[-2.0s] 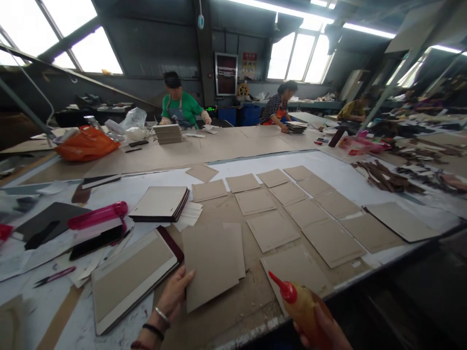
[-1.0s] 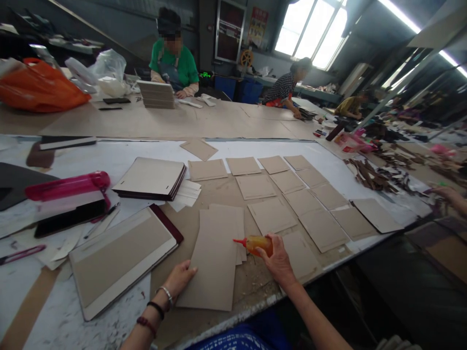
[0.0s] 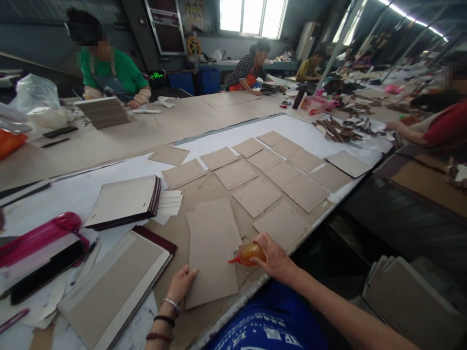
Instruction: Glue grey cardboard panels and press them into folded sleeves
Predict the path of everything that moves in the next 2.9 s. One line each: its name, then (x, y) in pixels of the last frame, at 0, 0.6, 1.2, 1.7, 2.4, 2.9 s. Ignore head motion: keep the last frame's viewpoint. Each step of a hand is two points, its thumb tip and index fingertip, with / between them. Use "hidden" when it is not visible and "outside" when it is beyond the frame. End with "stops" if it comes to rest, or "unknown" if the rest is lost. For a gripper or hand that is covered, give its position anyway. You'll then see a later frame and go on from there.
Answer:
glue bottle with red nozzle: (250, 255) (254, 257) (256, 256) (265, 252) (260, 255) (253, 239)
grey cardboard panel: (211, 257) (212, 257) (213, 256) (159, 243) (163, 241) (184, 237)
left hand: (202, 269)/(200, 269) (201, 269)/(200, 267) (202, 270)/(201, 268) (181, 257)/(175, 247) (192, 259)/(184, 262) (201, 252)/(198, 249)
right hand: (255, 258)/(252, 244) (256, 261)/(255, 247) (257, 257)/(256, 244) (268, 249)/(273, 235) (264, 257)/(267, 239) (255, 233)/(260, 221)

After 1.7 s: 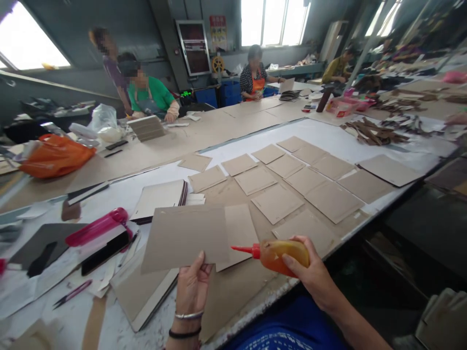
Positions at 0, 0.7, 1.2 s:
glue bottle with red nozzle: (282, 257) (277, 260) (270, 242)
grey cardboard panel: (185, 237) (189, 236) (206, 235)
left hand: (203, 252)/(198, 243) (213, 255)/(206, 257) (221, 250)/(217, 248)
right hand: (285, 253)/(291, 241) (281, 262)/(285, 245) (272, 236)/(277, 226)

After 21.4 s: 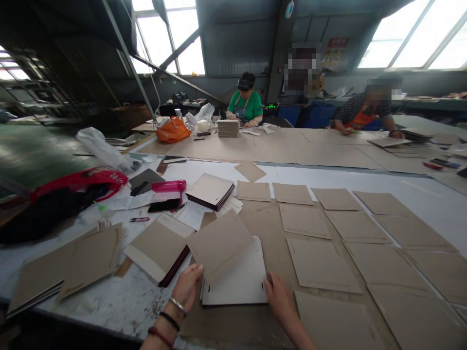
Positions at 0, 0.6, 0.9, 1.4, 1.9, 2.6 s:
grey cardboard panel: (220, 245) (213, 251) (218, 258) (239, 241) (228, 241) (227, 244)
white and maroon folded sleeve: (239, 277) (213, 283) stops
left hand: (209, 265)/(208, 264) (188, 269)/(195, 266) (187, 273)/(195, 272) (206, 265)/(207, 267) (223, 250)/(218, 259) (203, 259)/(201, 262)
right hand: (268, 278)/(266, 276) (265, 251)/(262, 248) (257, 264)/(249, 267) (263, 270)/(258, 271) (235, 271)/(225, 254) (255, 252)/(257, 238)

